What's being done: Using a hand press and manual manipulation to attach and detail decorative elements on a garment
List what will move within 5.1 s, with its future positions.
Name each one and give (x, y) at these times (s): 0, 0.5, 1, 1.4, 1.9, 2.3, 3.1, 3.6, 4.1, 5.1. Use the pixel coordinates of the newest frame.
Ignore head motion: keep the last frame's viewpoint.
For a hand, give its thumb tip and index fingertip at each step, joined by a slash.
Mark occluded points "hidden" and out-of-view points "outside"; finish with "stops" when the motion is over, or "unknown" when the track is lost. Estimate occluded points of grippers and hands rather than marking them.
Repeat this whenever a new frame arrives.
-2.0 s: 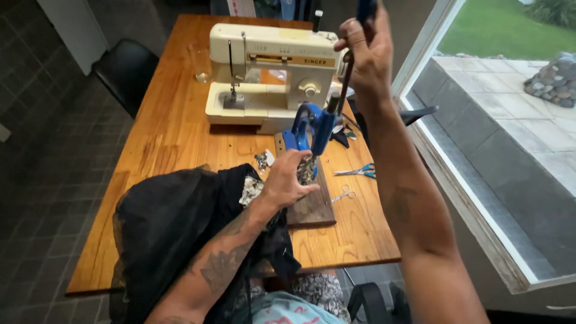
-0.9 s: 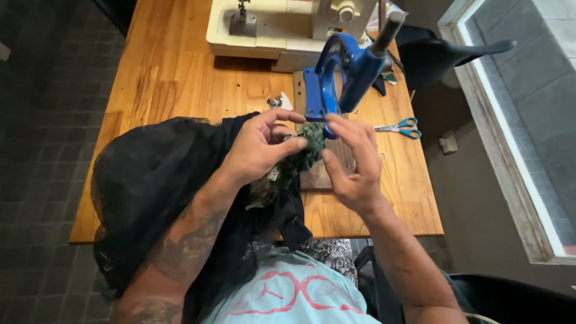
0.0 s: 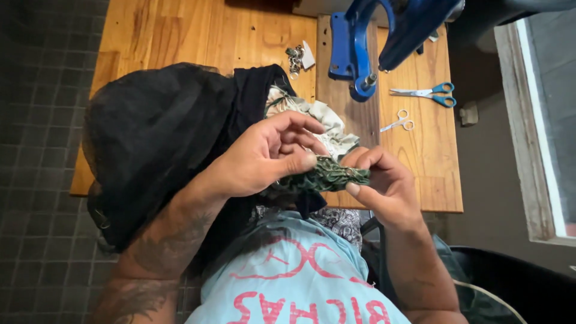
green and white ruched garment: (322, 157) (328, 156) (329, 162) (338, 176) (333, 171) (329, 174) (321, 155) (327, 152) (252, 157) (304, 181)
left hand: (317, 159)/(324, 125) (323, 169)/(326, 159) (329, 164)/(331, 160) (336, 150)/(342, 140) (337, 147)/(348, 134) (330, 160)/(337, 146) (304, 129)/(308, 113) (318, 160)/(318, 153) (175, 141)/(167, 125) (296, 169)/(297, 161)
right hand: (344, 187)/(362, 176) (351, 195)/(361, 188) (352, 197)/(354, 187) (375, 177)/(368, 181) (355, 197)/(356, 190) (329, 202)/(345, 187) (364, 172)/(369, 146) (338, 184)/(359, 136) (272, 215)/(279, 212) (329, 185)/(333, 177)

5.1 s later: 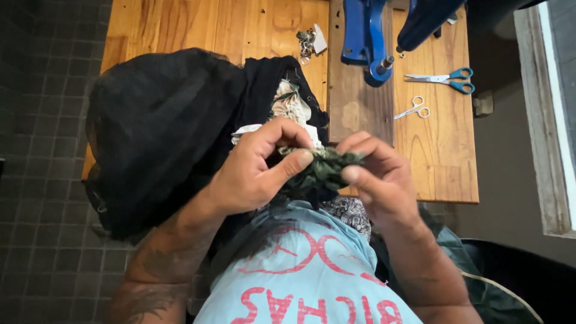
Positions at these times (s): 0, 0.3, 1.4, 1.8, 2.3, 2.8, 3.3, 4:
green and white ruched garment: (317, 167) (331, 168) (332, 165) (327, 148) (323, 153) (324, 155) (324, 151) (335, 142)
left hand: (309, 154)/(310, 146) (316, 159)/(320, 151) (327, 185)/(340, 170) (339, 186)/(345, 167) (334, 185)/(339, 177) (335, 198)/(344, 180) (328, 182)/(345, 179) (345, 160)/(345, 156)
right hand: (343, 171)/(346, 163) (372, 175)/(389, 163) (367, 181)/(369, 173) (355, 180)/(357, 170) (358, 184)/(355, 184) (347, 198)/(346, 186) (344, 182)/(358, 182) (352, 170)/(363, 169)

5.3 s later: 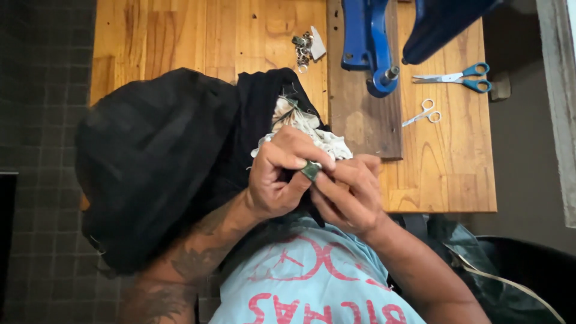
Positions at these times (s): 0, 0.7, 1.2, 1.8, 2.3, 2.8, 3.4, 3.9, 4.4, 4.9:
green and white ruched garment: (311, 144) (305, 160) (305, 154) (306, 155) (301, 155) (303, 144) (321, 155) (323, 166) (308, 181) (325, 183)
small metal snap piece: hidden hidden hidden hidden (316, 96) (331, 162) (327, 190) (338, 185) (348, 180) (358, 175)
left hand: (315, 174)/(307, 167) (291, 164)/(280, 156) (310, 185)/(300, 165) (313, 172)/(283, 144) (317, 168)/(286, 131) (313, 162)/(314, 160) (303, 148)/(306, 147) (308, 167)/(309, 164) (328, 163)/(326, 153) (333, 172)/(335, 157)
right hand: (313, 185)/(314, 181) (294, 68)/(301, 68) (299, 62)/(303, 64) (303, 53)/(304, 52) (311, 107)/(319, 88) (333, 163)/(341, 153) (335, 195)/(332, 190) (317, 237)/(315, 230) (331, 180)/(330, 176) (363, 175)/(362, 170)

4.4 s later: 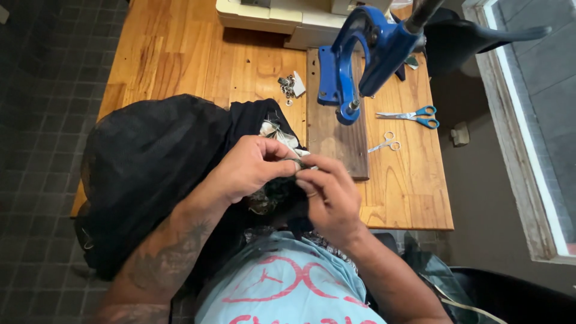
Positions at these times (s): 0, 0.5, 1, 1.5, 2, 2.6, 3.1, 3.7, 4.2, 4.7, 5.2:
green and white ruched garment: (284, 180) (298, 184) (289, 192) (294, 176) (291, 186) (290, 183) (291, 184) (291, 184) (296, 185) (298, 163) (295, 164)
small metal snap piece: (316, 179) (324, 176) (322, 170) (319, 164) (323, 165) hidden hidden hidden hidden hidden hidden
left hand: (301, 168)/(300, 161) (304, 175)/(307, 164) (314, 178)/(313, 168) (306, 187)/(316, 170) (299, 175)/(317, 165) (310, 166)/(311, 169) (310, 163)/(313, 165) (306, 164)/(311, 166) (311, 166)/(309, 171) (312, 182)/(307, 180) (305, 185)/(316, 185)
right hand: (301, 175)/(300, 173) (328, 176)/(327, 171) (312, 178)/(310, 176) (320, 165)/(321, 161) (327, 162)/(326, 159) (317, 174)/(319, 170) (316, 174)/(318, 165) (320, 167)/(322, 161) (320, 166)/(324, 163) (324, 186)/(328, 187) (326, 196)/(328, 193)

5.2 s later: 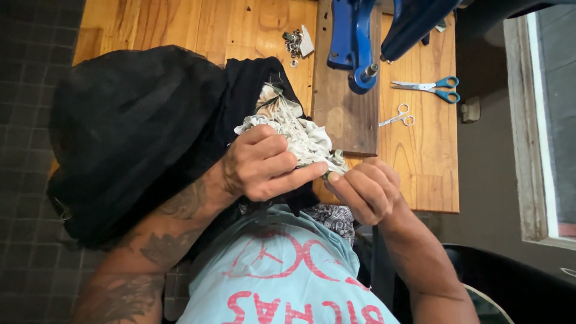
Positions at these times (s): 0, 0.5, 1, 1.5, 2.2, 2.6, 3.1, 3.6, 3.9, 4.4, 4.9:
green and white ruched garment: (301, 140) (305, 138) (305, 135) (309, 135) (320, 158) (320, 158) (323, 155) (322, 137) (322, 140) (319, 123) (327, 104)
left hand: (313, 167)/(324, 166) (318, 158)/(325, 157) (316, 145)/(319, 148) (323, 146)/(324, 142) (323, 139)/(320, 148) (324, 135)/(319, 146) (332, 131)/(331, 135) (337, 129)/(340, 117) (336, 116)/(339, 110) (340, 86)/(337, 77) (369, 39)/(365, 36)
right hand: (333, 178)/(336, 174) (332, 172)/(332, 167) (328, 164)/(331, 159) (334, 152)/(341, 147) (337, 147)/(338, 152) (335, 148)/(337, 150) (341, 131)/(347, 132) (344, 125)/(352, 122) (347, 117)/(350, 115) (346, 89)/(350, 77) (398, 54)/(408, 51)

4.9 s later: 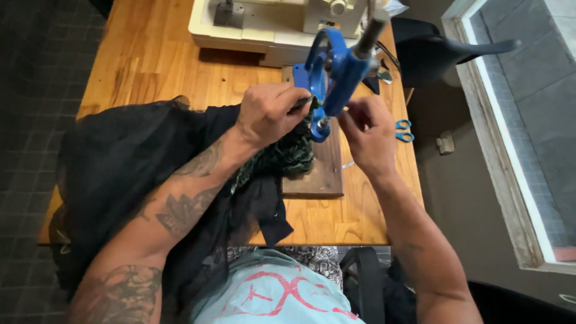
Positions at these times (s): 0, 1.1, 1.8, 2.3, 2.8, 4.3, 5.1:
green and white ruched garment: (284, 153) (296, 165) (298, 164) (291, 159) (289, 156) (282, 157) (282, 160)
small white scissors: (348, 165) (348, 165) (348, 165) (348, 165) (348, 165) (344, 188) (342, 244)
left hand: (311, 99)/(306, 97) (320, 127)/(319, 122) (320, 133)/(316, 123) (316, 121)/(313, 125) (322, 125)/(324, 108) (317, 131)/(320, 117) (317, 131)/(324, 116)
right hand: (338, 108)/(346, 105) (323, 120)/(330, 120) (322, 123)/(333, 127) (319, 121)/(329, 121) (318, 121)/(325, 120) (353, 195)/(350, 189) (367, 257)/(353, 246)

